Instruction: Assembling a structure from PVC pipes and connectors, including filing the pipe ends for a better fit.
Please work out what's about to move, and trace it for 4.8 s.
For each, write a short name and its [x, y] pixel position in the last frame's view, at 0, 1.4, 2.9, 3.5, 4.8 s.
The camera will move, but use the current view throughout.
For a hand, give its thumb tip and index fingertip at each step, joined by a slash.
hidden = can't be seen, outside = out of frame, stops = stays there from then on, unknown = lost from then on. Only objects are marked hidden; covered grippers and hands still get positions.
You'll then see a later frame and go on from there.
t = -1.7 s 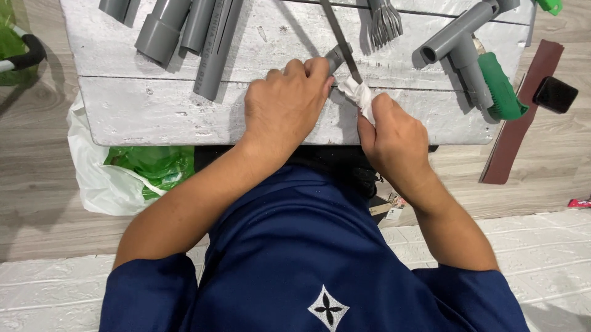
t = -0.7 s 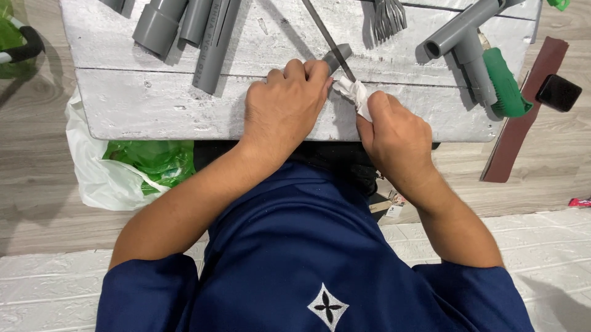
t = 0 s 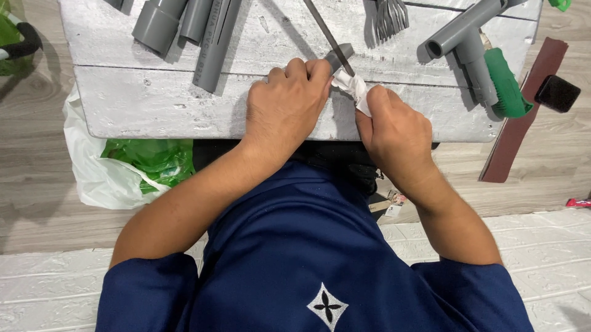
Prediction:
short narrow gray PVC pipe: [333, 60] [331, 59] [330, 57] [337, 67] [342, 8]
hacksaw blade with white wrapped grip: [338, 52] [338, 53] [354, 73] [348, 64] [361, 28]
left hand: [319, 70]/[300, 69] [322, 68]/[299, 67] [322, 67]/[300, 65] [331, 77]/[307, 80] [331, 16]/[305, 11]
right hand: [362, 105]/[373, 100] [362, 106]/[375, 101] [375, 131]/[390, 122] [366, 121]/[385, 123] [370, 80]/[391, 85]

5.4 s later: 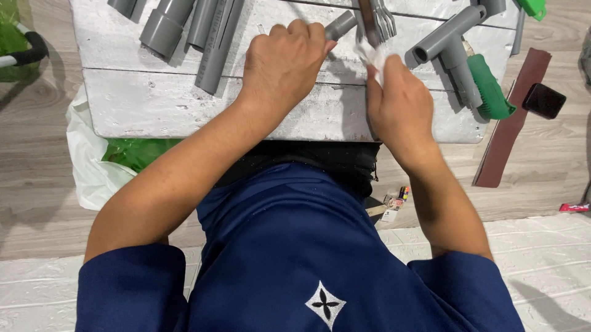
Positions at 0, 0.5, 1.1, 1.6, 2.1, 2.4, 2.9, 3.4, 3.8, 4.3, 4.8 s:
short narrow gray PVC pipe: [334, 30] [339, 32] [339, 31] [337, 30] [338, 30] [337, 30] [337, 30] [334, 44] stops
hacksaw blade with white wrapped grip: [368, 21] [346, 23] [347, 23] [344, 24] [343, 20] [343, 20] [342, 21] [343, 32] [341, 33] [339, 33] [350, 43]
left hand: [326, 33]/[296, 45] [331, 45]/[307, 35] [329, 38]/[304, 33] [327, 38]/[304, 36] [325, 38]/[303, 33] [325, 38]/[303, 33] [325, 38]/[303, 34] [323, 51]/[302, 49] stops
right hand: [370, 70]/[383, 76] [360, 76]/[375, 70] [362, 78]/[376, 75] [360, 78]/[374, 66] [359, 77]/[372, 68] [358, 75]/[372, 67] [357, 73]/[372, 69] [359, 81]/[374, 80] [358, 86]/[372, 82] [355, 87]/[371, 83] [366, 93]/[381, 88]

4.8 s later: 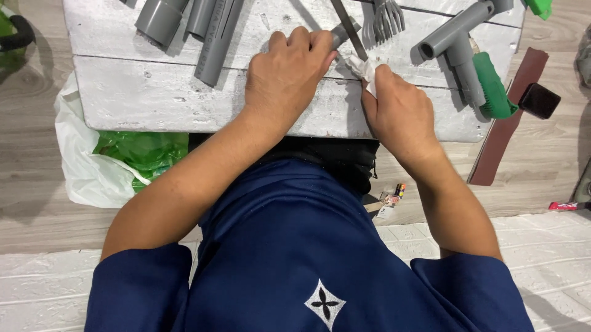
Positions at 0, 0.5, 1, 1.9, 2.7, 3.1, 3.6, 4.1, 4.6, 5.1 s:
short narrow gray PVC pipe: [338, 35] [337, 42] [339, 46] [338, 49] [339, 47] [337, 45] [337, 43] stops
hacksaw blade with white wrapped grip: [354, 37] [358, 8] [379, 2] [371, 67] [369, 71] [366, 71] [363, 72] [363, 68] [361, 71] [356, 67]
left hand: [326, 44]/[307, 42] [326, 52]/[307, 48] [326, 57]/[308, 51] [331, 58]/[309, 55] [330, 58]/[308, 53] [329, 54]/[307, 54] [327, 54]/[306, 52] stops
right hand: [368, 89]/[383, 85] [364, 63]/[373, 58] [378, 59]/[372, 65] [393, 109]/[404, 118] [389, 109]/[398, 122] [384, 107]/[390, 117] [378, 112]/[385, 118] [378, 107]/[385, 113] [377, 111]/[386, 118] [372, 106]/[381, 113]

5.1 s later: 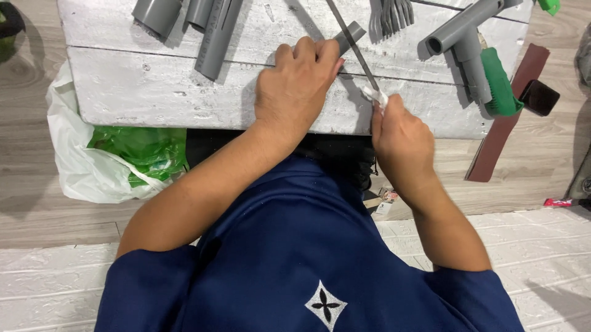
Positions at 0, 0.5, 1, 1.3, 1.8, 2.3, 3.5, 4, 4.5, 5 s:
hacksaw blade with white wrapped grip: [365, 66] [364, 60] [361, 59] [373, 71] [369, 71] [363, 60] [376, 79] [378, 83] [380, 78] [386, 78]
right hand: [379, 106]/[388, 114] [379, 105]/[391, 113] [375, 104]/[388, 113] [389, 111]/[399, 122] [385, 109]/[398, 115] [382, 103]/[392, 107] [388, 117]/[399, 128] [391, 118]/[397, 126] [390, 117]/[398, 127] [398, 117]/[409, 129]

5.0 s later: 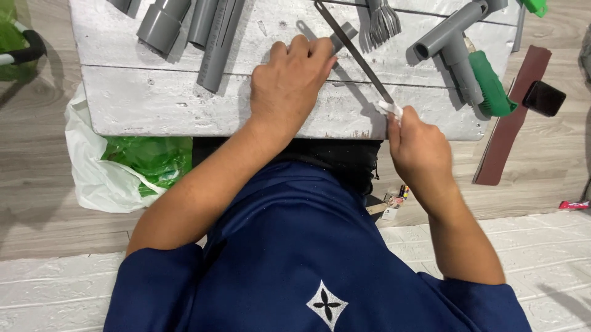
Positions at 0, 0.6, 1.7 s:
hacksaw blade with white wrapped grip: [376, 81] [380, 86] [357, 60]
right hand: [390, 117]/[402, 128] [392, 121]/[402, 133] [374, 102]/[386, 110]

